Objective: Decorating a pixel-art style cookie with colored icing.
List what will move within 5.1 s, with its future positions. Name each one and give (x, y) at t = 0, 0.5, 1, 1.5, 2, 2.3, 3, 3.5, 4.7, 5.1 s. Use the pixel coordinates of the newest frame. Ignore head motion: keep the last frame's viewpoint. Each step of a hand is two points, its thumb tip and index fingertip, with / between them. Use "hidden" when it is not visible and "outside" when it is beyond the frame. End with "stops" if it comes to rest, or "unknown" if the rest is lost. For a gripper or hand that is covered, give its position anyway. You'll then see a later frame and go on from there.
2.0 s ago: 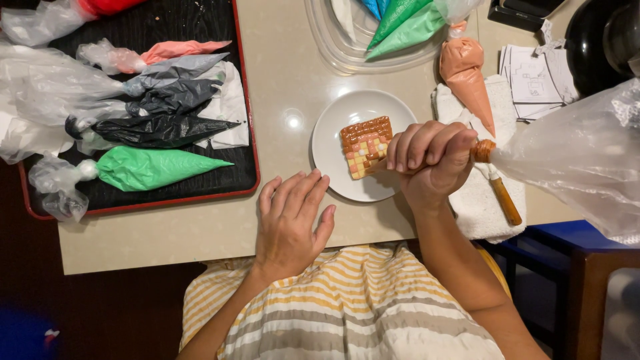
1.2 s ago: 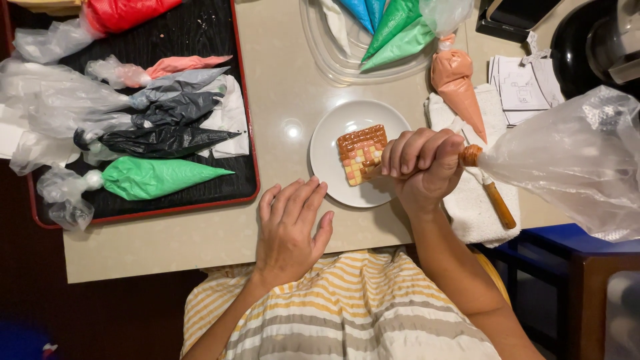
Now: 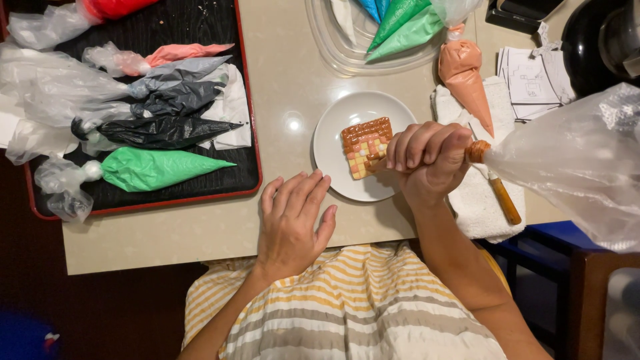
brown icing piping bag: (480, 151) (478, 153) (479, 151) (477, 152) (480, 152) (483, 151) (483, 150) (485, 152) (489, 149) (497, 146)
right hand: (472, 137)/(431, 157) (469, 137)/(432, 159) (472, 132)/(433, 156) (466, 135)/(431, 161) (471, 133)/(435, 156) (473, 135)/(435, 157) (474, 132)/(437, 157) (477, 132)/(438, 158) (482, 128)/(443, 154) (488, 127)/(446, 152)

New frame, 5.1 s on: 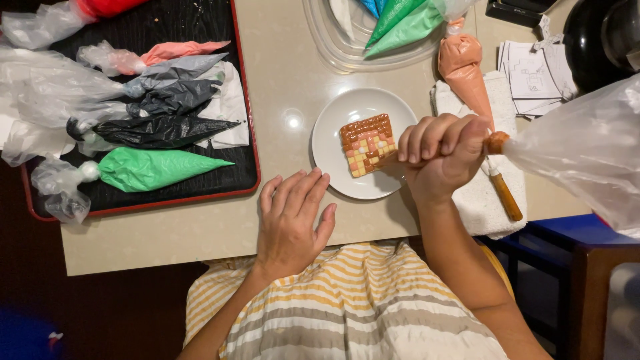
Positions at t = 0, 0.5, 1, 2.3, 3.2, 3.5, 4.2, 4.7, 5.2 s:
right hand: (487, 124)/(446, 149) (486, 126)/(444, 151) (485, 126)/(444, 154) (490, 125)/(449, 150) (493, 123)/(451, 150) (503, 123)/(457, 146) stops

